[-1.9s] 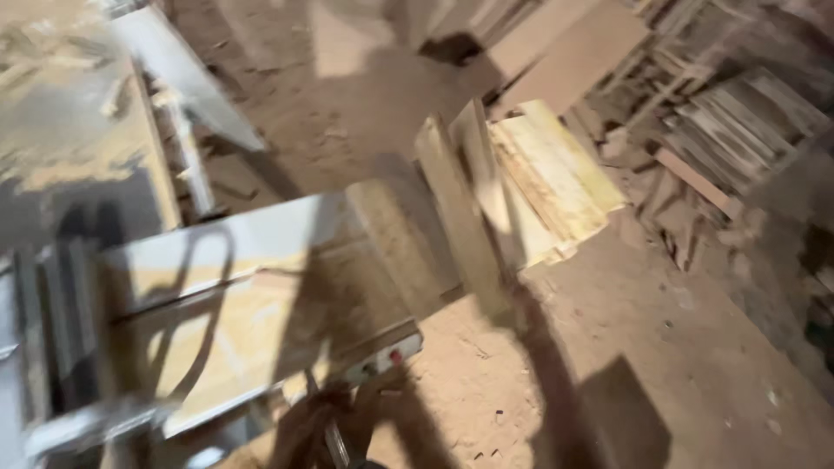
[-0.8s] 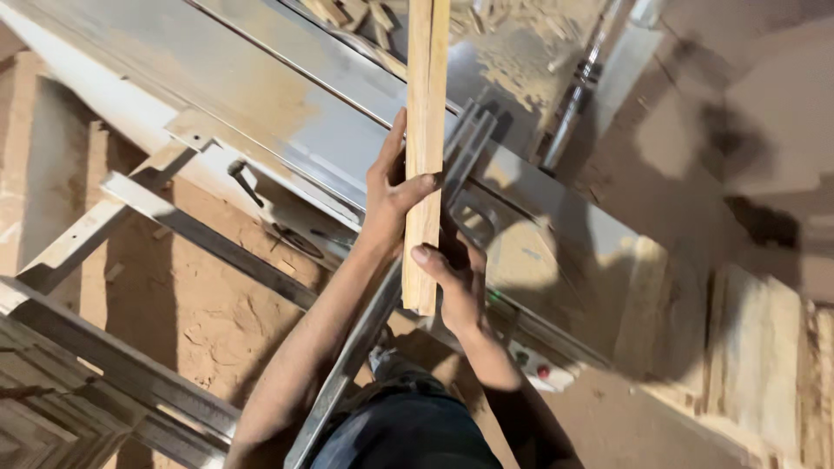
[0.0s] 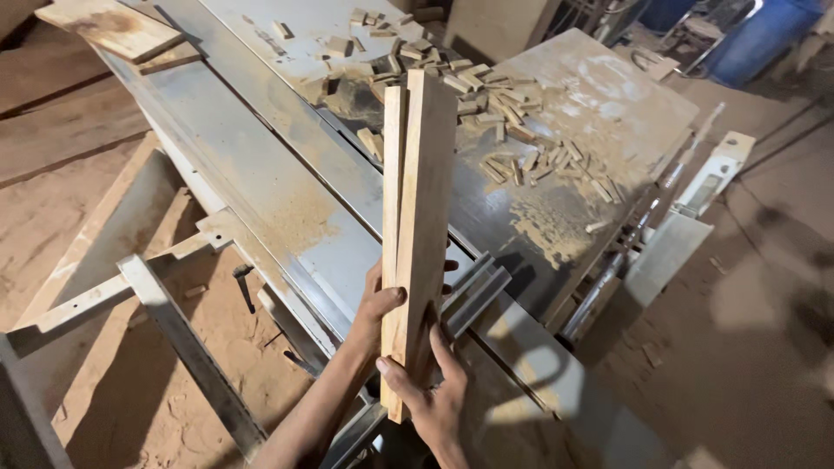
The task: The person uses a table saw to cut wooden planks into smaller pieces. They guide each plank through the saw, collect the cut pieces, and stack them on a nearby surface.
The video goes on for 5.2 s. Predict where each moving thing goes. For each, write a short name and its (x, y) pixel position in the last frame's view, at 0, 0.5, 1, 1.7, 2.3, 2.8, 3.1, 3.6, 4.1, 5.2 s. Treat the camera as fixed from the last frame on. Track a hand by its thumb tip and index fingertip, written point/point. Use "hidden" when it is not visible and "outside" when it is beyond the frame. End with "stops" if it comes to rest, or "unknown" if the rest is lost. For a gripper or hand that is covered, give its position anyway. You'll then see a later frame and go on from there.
pair of light wooden planks: (414, 234) (431, 217) (446, 199) (449, 193) (405, 291) (417, 286) (431, 295) stops
left hand: (399, 296)/(429, 248) (433, 240)/(424, 186) (456, 215)/(421, 178) (447, 230)/(415, 183) (416, 323)/(411, 269) (328, 340)/(349, 306) (360, 346)/(370, 329) (371, 342)/(382, 326) (373, 340)/(384, 322) (370, 337)/(381, 318)
right hand: (387, 365)/(420, 320) (416, 315)/(421, 285) (441, 286)/(450, 264) (428, 293)/(434, 271) (493, 248)/(497, 239) (484, 247)/(488, 239) (487, 246)/(490, 239) stops

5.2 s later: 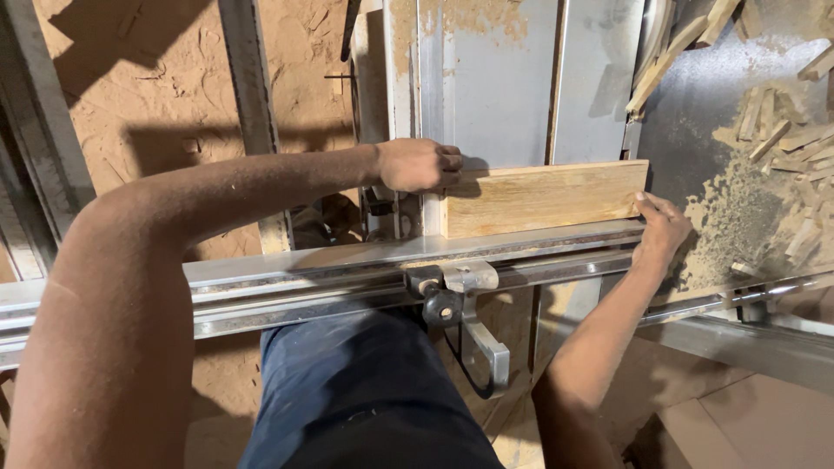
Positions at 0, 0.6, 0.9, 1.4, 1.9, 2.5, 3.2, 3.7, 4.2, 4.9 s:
pair of light wooden planks: (545, 199) (526, 189) (508, 160) (521, 150) (515, 151) (513, 151) (511, 155) (512, 145) (511, 142) (512, 137)
sliding saw table with metal crosscut fence: (541, 255) (541, 255) (524, 217) (525, 207) (525, 207) (525, 207) (525, 207) (525, 207) (520, 195) (522, 192)
thin wooden offcut strip: (665, 65) (665, 65) (665, 65) (665, 65) (623, 65) hidden hidden hidden hidden hidden
narrow orange-tinted wooden offcut: (644, 84) (644, 84) (644, 84) (644, 84) (644, 84) (644, 84) (627, 83) hidden hidden hidden
left hand: (448, 194)/(474, 182) (472, 151)/(467, 144) (508, 161)/(530, 151) (519, 160)/(535, 146) (514, 160)/(530, 137) (511, 161)/(526, 137) (513, 162)/(527, 136) (510, 155)/(522, 146) (516, 159)/(540, 116) (520, 150)/(528, 123)
right hand: (637, 199)/(645, 193) (653, 179)/(649, 185) (498, 195)/(511, 189) (543, 157)/(549, 154) (597, 103)/(607, 101) (636, 79)/(639, 80) (623, 83)/(626, 83) (599, 109)/(600, 108) (487, 177)/(497, 163) (489, 167)/(498, 158)

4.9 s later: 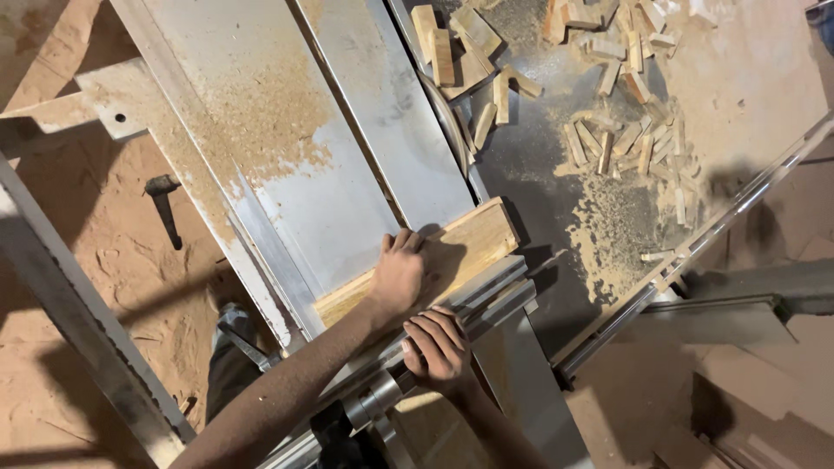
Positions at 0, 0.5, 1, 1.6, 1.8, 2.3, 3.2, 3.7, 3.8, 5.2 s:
pair of light wooden planks: (420, 267) (417, 264) (417, 271) (401, 273) (403, 275) (410, 269) (410, 276) stops
sliding saw table with metal crosscut fence: (450, 326) (448, 317) (447, 323) (444, 321) (443, 318) (442, 308) (440, 325) stops
small wooden offcut block: hidden hidden hidden hidden (494, 211) (494, 211) (501, 219) (523, 227) (555, 197) (633, 173)
left hand: (432, 277)/(428, 248) (428, 276)/(425, 239) (422, 277)/(423, 242) (414, 267)/(419, 239) (410, 271)/(421, 247) (414, 266)/(424, 234) (417, 273)/(421, 242) stops
right hand: (408, 340)/(412, 324) (404, 342)/(410, 324) (409, 345)/(412, 326) (413, 351)/(413, 338) (412, 350)/(412, 337) (415, 339)/(415, 327) (486, 209)/(507, 197) (510, 209)/(511, 197) (546, 166)/(542, 160) (610, 182)/(616, 183)

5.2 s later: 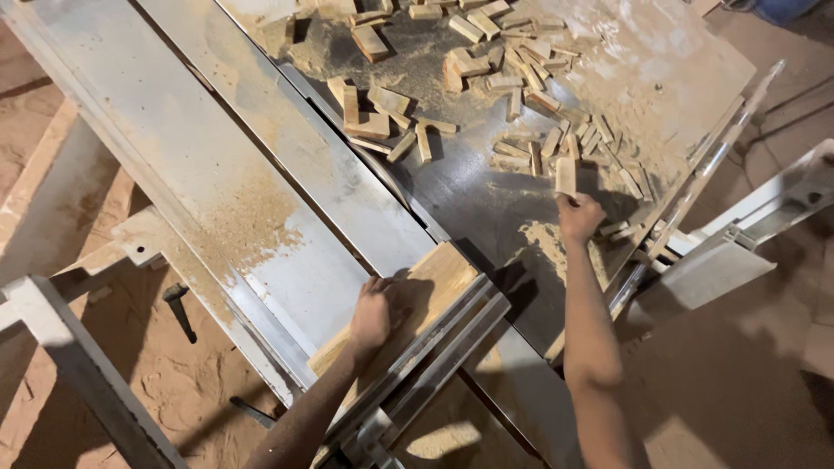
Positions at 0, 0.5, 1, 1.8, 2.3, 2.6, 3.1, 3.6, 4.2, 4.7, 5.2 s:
pair of light wooden planks: (396, 317) (398, 325) (301, 279) (317, 328) (409, 253) (405, 307) (418, 304) (410, 305) (408, 298) (393, 306) (406, 298)
sliding saw table with metal crosscut fence: (440, 352) (440, 352) (440, 352) (440, 352) (440, 352) (440, 352) (440, 352) (440, 352) (440, 352) (440, 352) (444, 327)
left hand: (405, 310)/(399, 283) (421, 306)/(401, 294) (298, 320)/(283, 284) (303, 231)/(333, 226) (366, 285)/(365, 282) (397, 302)/(394, 302) (372, 326)/(368, 309) (369, 328)/(367, 317) (406, 295)/(388, 288) (399, 293)/(383, 279) (404, 289)/(381, 279)
right hand: (564, 191)/(571, 191) (473, 289)/(485, 275) outside/(431, 466) (353, 402)/(360, 333) (445, 225)/(449, 217) (479, 241)/(500, 232) (482, 238)/(494, 247) (465, 244)/(489, 263) (462, 234)/(483, 253) (425, 293)/(428, 225) (408, 329)/(409, 317)

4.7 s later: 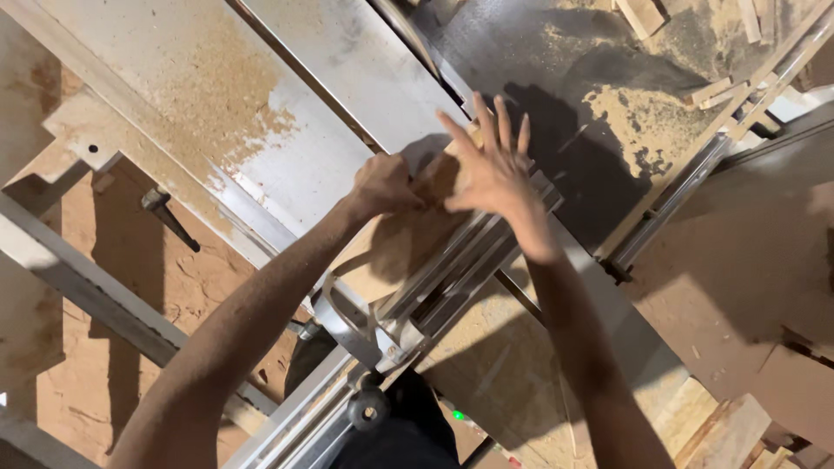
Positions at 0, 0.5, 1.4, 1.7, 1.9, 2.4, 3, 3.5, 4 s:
pair of light wooden planks: (417, 221) (432, 211) (421, 204) (412, 206) (408, 203) (410, 199) (434, 222) (435, 234) outside
sliding saw table with metal crosscut fence: (476, 248) (478, 243) (469, 237) (464, 235) (463, 228) (469, 224) (491, 258) (484, 272) (453, 284)
left hand: (423, 207)/(402, 190) (429, 201)/(399, 189) (418, 197)/(393, 186) (412, 193)/(382, 181) (406, 189)/(378, 181) (413, 189)/(386, 185) (440, 212)/(414, 196) (453, 225)/(440, 199) (118, 383)/outside
right hand: (455, 206)/(455, 118) (440, 260)/(440, 245) (433, 255)/(433, 242) (436, 256)/(434, 240) (437, 258)/(435, 239) (450, 253)/(447, 240) (462, 294)/(461, 284) (454, 323)/(450, 312) outside/(477, 396)

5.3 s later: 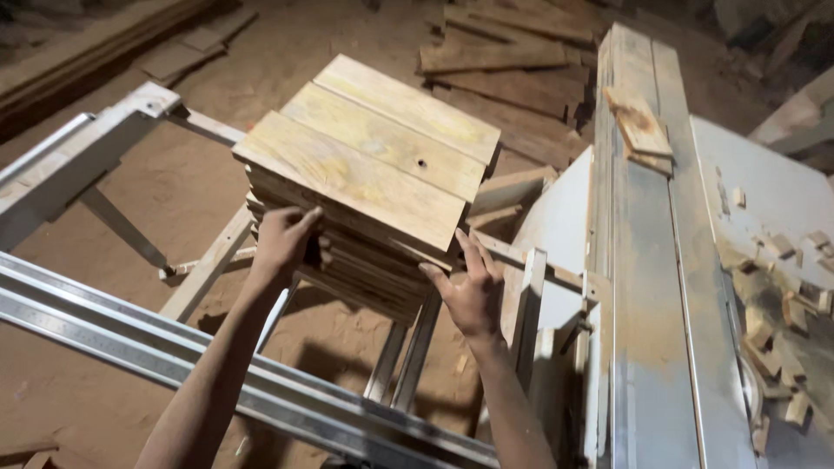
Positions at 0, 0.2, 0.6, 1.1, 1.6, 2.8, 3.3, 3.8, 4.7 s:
left hand: (321, 206)/(320, 230) (328, 205)/(328, 223) (239, 162)/(245, 151) (382, 261)/(382, 251) outside outside outside outside outside
right hand: (425, 266)/(460, 225) (444, 259)/(466, 224) (448, 255)/(480, 222) (462, 315)/(485, 286) outside outside outside outside outside

